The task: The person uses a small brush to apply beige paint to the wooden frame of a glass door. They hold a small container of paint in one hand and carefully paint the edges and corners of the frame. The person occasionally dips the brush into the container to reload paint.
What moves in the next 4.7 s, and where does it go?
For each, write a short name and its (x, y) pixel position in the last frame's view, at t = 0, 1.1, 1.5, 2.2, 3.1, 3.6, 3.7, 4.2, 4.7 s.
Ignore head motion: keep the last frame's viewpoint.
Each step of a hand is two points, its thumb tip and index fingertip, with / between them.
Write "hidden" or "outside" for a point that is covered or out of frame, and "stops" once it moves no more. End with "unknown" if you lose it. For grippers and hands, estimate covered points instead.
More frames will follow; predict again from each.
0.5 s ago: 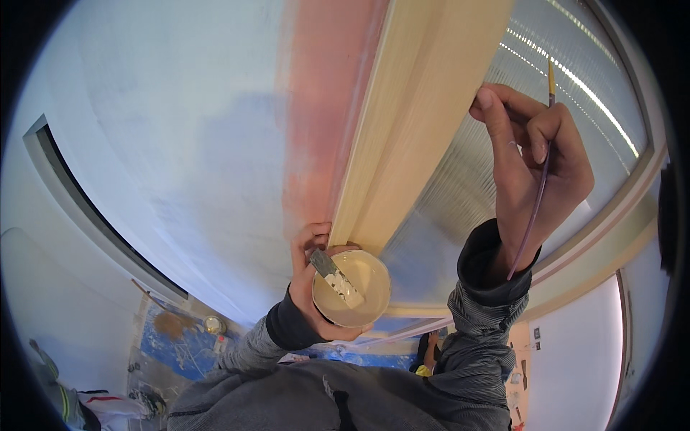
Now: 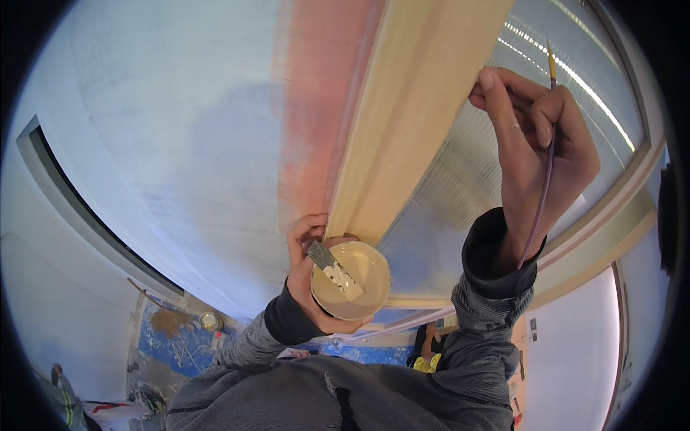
thin purple-handled paintbrush: (549, 159) (545, 164) (541, 166) (539, 169) (530, 167) (536, 168) (533, 166) (538, 170) (533, 138)
right hand: (491, 82)/(530, 137) (491, 91)/(535, 147) (492, 93)/(533, 148) (495, 94)/(528, 154) (485, 95)/(508, 127) (499, 100)/(524, 150) (496, 98)/(521, 146) (504, 118)/(524, 157) (480, 84)/(523, 137)

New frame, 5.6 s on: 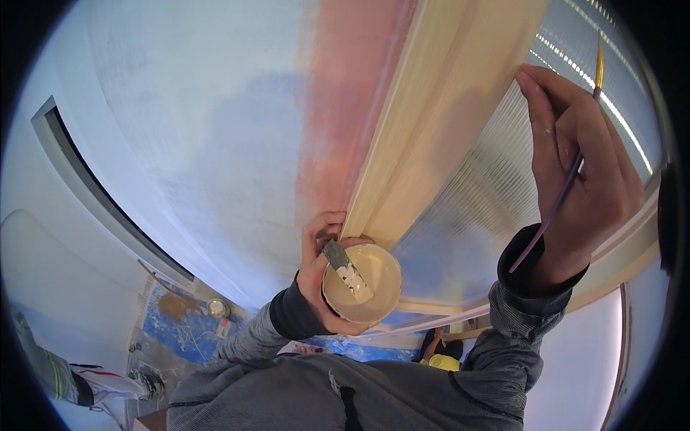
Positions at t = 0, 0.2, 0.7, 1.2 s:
thin purple-handled paintbrush: (578, 159) (573, 170) (569, 179) (570, 176)
right hand: (529, 87)/(564, 142) (526, 95)/(558, 153) (524, 97)/(555, 173) (526, 96)/(556, 171)

